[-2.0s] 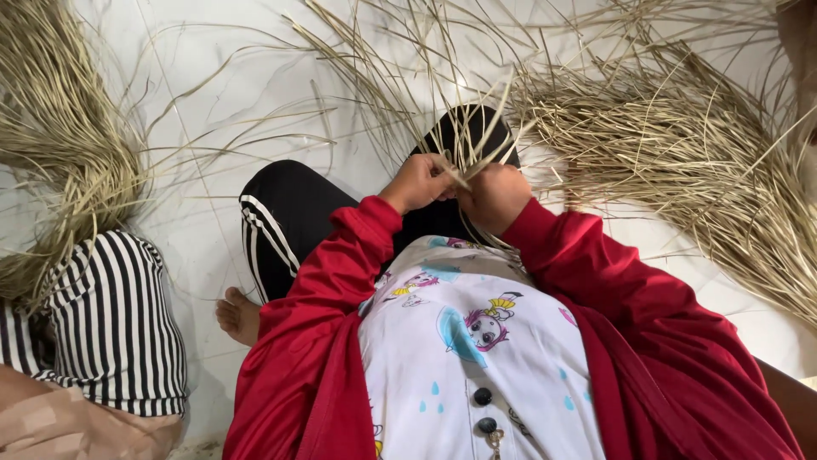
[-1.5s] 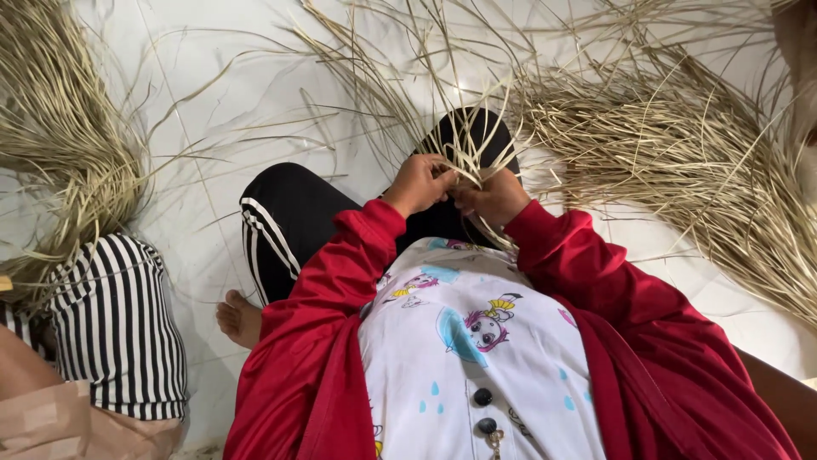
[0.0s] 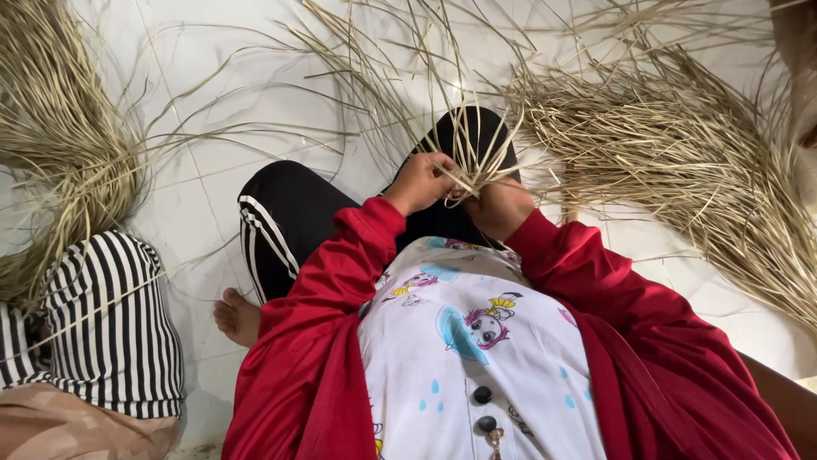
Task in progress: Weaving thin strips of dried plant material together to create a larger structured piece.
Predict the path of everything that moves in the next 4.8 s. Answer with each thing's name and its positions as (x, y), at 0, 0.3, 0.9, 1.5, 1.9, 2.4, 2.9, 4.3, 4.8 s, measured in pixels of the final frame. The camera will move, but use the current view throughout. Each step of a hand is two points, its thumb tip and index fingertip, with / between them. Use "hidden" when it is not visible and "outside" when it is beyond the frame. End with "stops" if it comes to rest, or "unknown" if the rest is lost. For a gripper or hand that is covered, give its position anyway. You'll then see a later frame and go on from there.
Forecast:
left hand: (457, 177)/(457, 176) (459, 173)/(457, 176) (460, 167)/(458, 171) (461, 173)/(455, 180) (459, 168)/(457, 179) (457, 176)/(456, 176) (460, 174)/(461, 180) (462, 172)/(458, 175) (466, 184)/(440, 169)
right hand: (465, 202)/(472, 196) (457, 192)/(469, 189) (463, 194)/(483, 187) (456, 160)/(462, 164) (464, 166)/(475, 167) (470, 195)/(491, 196) (462, 192)/(472, 197) (465, 196)/(475, 200) (462, 167)/(461, 158)

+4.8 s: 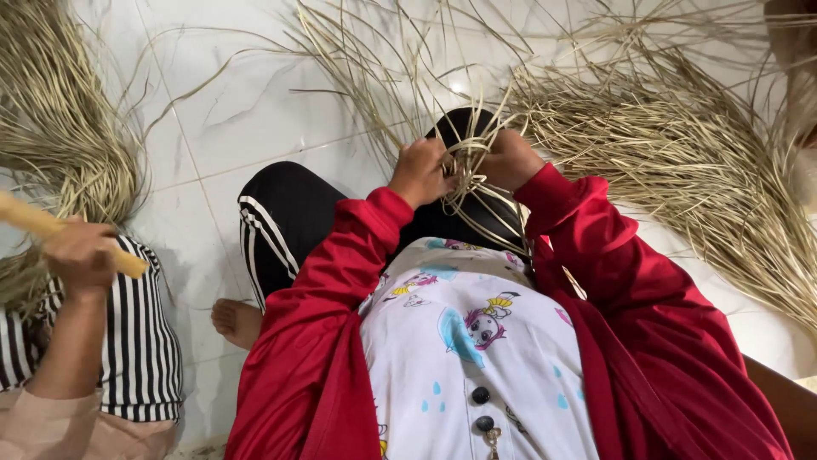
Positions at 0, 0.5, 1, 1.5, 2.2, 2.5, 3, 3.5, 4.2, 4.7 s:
woven piece of dried strips: (465, 176) (471, 168) (468, 171) (457, 183) (459, 160) (452, 149) (440, 165) (449, 164) (456, 171) (456, 171)
left hand: (466, 183)/(440, 168) (474, 172)/(448, 183) (465, 167)/(445, 181) (471, 173)/(462, 174) (474, 148)/(462, 142) (460, 126)/(446, 124) (369, 65)/(375, 85) (428, 163)/(428, 172) (403, 144)/(403, 136) (373, 136)/(377, 130)
right hand: (462, 165)/(461, 156) (486, 184)/(502, 179) (484, 187)/(500, 185) (469, 210)/(461, 198) (493, 257)/(498, 256) (549, 298)/(553, 305) (571, 304)/(588, 308) (650, 156)/(665, 168) (524, 111)/(519, 107) (530, 112)/(533, 116)

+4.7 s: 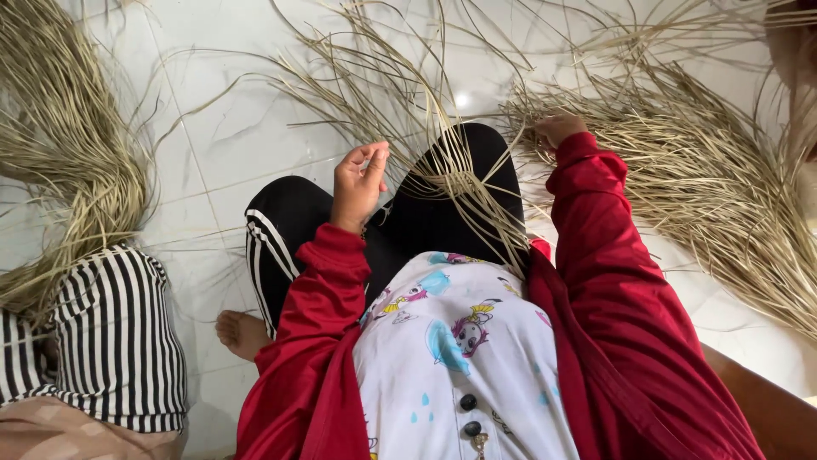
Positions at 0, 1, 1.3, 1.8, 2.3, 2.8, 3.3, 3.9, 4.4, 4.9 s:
single dried plant strip: hidden hidden hidden (419, 135) (415, 157) (382, 140) (152, 125) (377, 101) (381, 97) (386, 92)
left hand: (381, 151)/(385, 145) (373, 153)/(378, 147) (397, 149)/(402, 143) (406, 132)/(406, 152) (401, 138)/(398, 182) (333, 192)/(339, 221) (369, 106)/(361, 84) (294, 113)/(313, 132) (199, 108)/(192, 119) (389, 113)/(393, 122)
right hand: (538, 122)/(541, 126) (522, 120)/(523, 118) (535, 103)/(532, 100) (439, 129)/(427, 123) (414, 146)/(413, 143) (492, 55)/(481, 52) (441, 111)/(437, 114) (481, 66)/(476, 71) (511, 38)/(511, 48) (393, 99)/(389, 94)

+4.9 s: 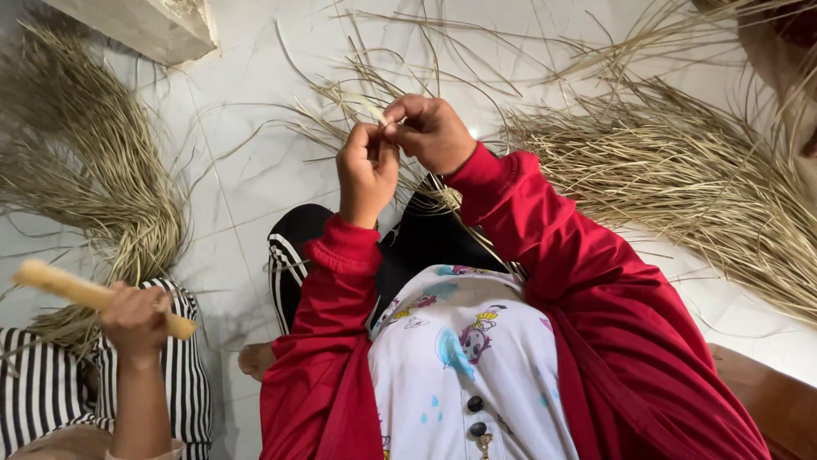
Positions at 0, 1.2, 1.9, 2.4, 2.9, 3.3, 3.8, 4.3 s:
single dried plant strip: (380, 119) (433, 144) (410, 157) (421, 145) hidden hidden hidden hidden
left hand: (384, 137)/(388, 144) (424, 133)/(430, 126) (268, 123)/(265, 125) (258, 120)/(256, 115) (399, 136)/(409, 139) (444, 183)/(428, 176) (441, 195)/(439, 192) (449, 192)/(443, 195)
right hand: (388, 125)/(384, 121) (439, 148)/(434, 146) (545, 188)/(538, 187) (594, 173)/(584, 166) (768, 18)/outside (469, 187)/(473, 185) (466, 189)/(473, 190) (445, 187)/(453, 185)

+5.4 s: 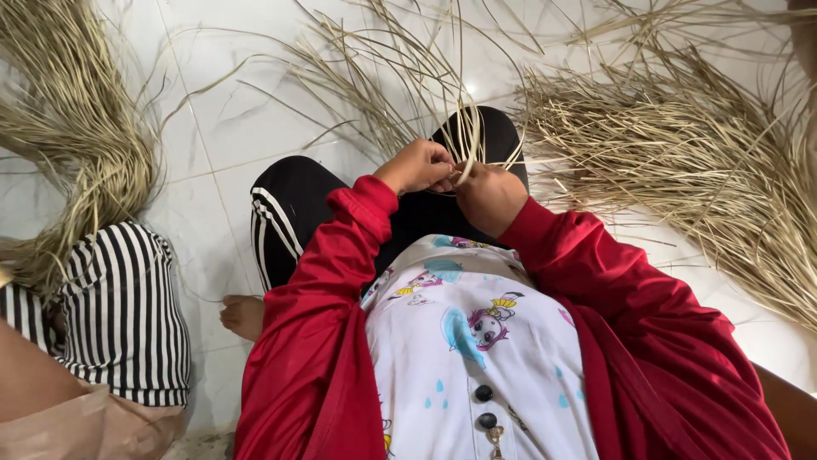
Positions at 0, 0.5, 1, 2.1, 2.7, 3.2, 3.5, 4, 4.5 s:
woven piece of dried strips: (462, 175) (467, 176) (476, 157) (469, 174) (471, 182) (464, 179) (468, 183) (467, 183) (474, 189)
left hand: (450, 168)/(451, 172) (453, 167)/(453, 170) (455, 157)/(456, 159) (451, 165)/(452, 171) (455, 172)/(460, 177) (462, 174)/(461, 177) (462, 174)/(462, 174) (458, 166)/(458, 170) (467, 176)/(463, 183)
right hand: (457, 185)/(462, 187) (466, 189)/(470, 188) (467, 179)/(466, 178) (462, 149)/(449, 165) (465, 165)/(469, 167) (469, 192)/(472, 188) (470, 194)/(484, 200) (465, 189)/(470, 191) (468, 168)/(480, 173)

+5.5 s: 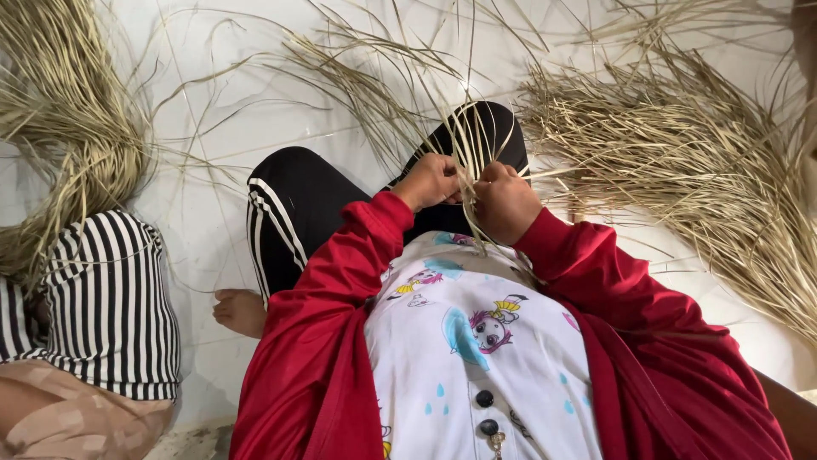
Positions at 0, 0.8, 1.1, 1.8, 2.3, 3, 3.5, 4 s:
right hand: (480, 203)/(482, 198) (472, 191)/(479, 193) (475, 157)/(476, 164) (481, 196)/(484, 199) (481, 163)/(482, 178) (484, 195)/(492, 195) (482, 184)/(481, 173) (476, 183)/(475, 176)

